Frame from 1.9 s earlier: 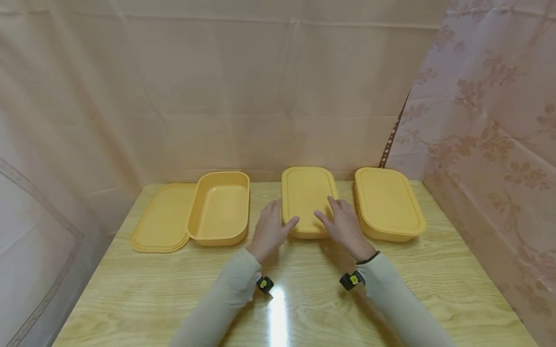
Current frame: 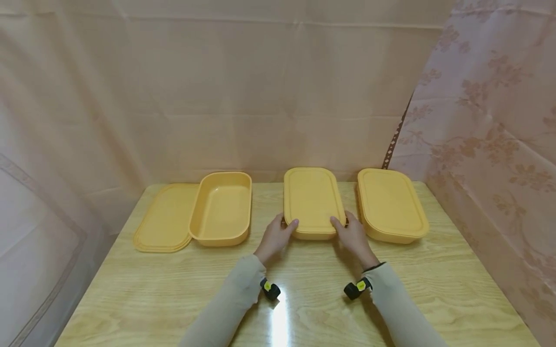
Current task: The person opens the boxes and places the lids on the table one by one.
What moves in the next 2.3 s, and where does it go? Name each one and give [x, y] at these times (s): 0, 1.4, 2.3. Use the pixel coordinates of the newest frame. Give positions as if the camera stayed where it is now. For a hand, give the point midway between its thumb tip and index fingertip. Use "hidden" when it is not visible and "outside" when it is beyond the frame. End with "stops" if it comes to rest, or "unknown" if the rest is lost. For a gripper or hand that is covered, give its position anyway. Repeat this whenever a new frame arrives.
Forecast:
yellow plastic lid: [314, 200] [315, 200] [327, 202]
yellow plastic box: [314, 207] [315, 207] [327, 210]
left hand: [293, 216] [296, 218] [307, 219]
right hand: [337, 215] [337, 219] [350, 223]

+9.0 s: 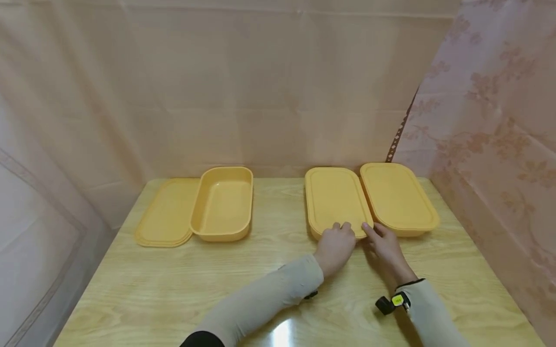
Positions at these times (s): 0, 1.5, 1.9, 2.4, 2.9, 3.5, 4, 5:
yellow plastic lid: [337, 201] [339, 201] [340, 198] [339, 193] [337, 190] [337, 190] [334, 186] [327, 182]
left hand: [349, 240] [348, 237] [348, 233] [344, 227] [340, 227] [341, 224] [338, 221] [330, 217]
right hand: [364, 223] [359, 235] [361, 234] [365, 232] [370, 224] [367, 226] stops

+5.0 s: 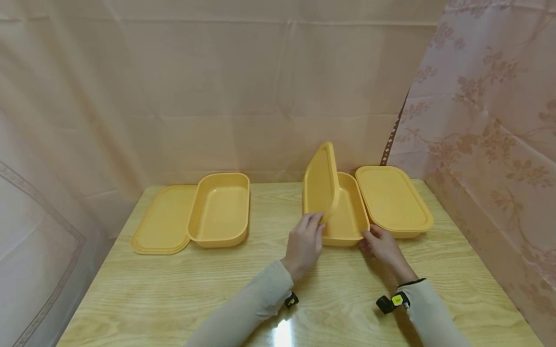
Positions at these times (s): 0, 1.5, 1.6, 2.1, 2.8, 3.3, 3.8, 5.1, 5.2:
yellow plastic lid: [321, 185] [305, 184] [304, 185] [303, 189] [307, 192] [307, 193] [306, 194] stops
left hand: [325, 219] [307, 213] [306, 213] [306, 217] [309, 220] [310, 224] [309, 227] [308, 232] [308, 232]

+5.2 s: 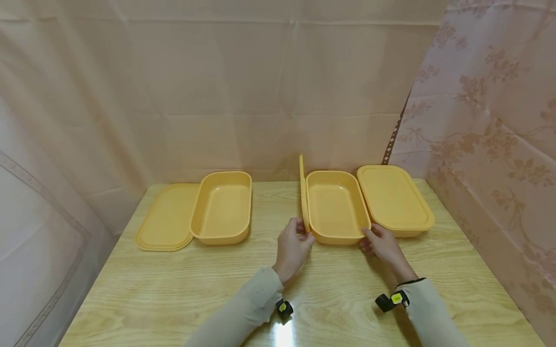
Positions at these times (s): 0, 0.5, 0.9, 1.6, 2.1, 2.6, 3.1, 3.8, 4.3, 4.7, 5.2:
yellow plastic lid: [304, 195] [304, 195] [302, 195] [300, 196] [298, 198] [296, 199] [292, 201] [290, 202] [288, 202] stops
left hand: [309, 230] [309, 230] [308, 230] [305, 232] [303, 231] [300, 233] [294, 232] [291, 232] stops

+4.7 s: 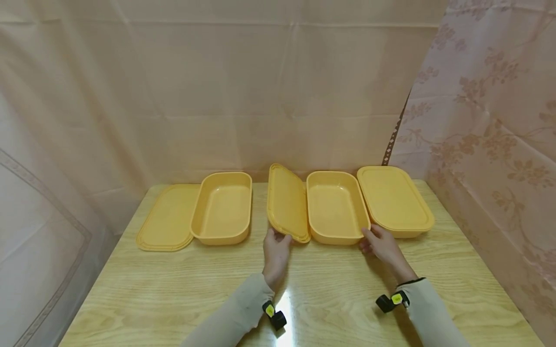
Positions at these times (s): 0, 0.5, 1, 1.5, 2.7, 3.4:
yellow plastic lid: [288, 202] [285, 202] [284, 202] [283, 204] [281, 210] [280, 212]
left hand: [289, 232] [288, 232] [286, 232] [284, 233] [278, 242] [283, 245]

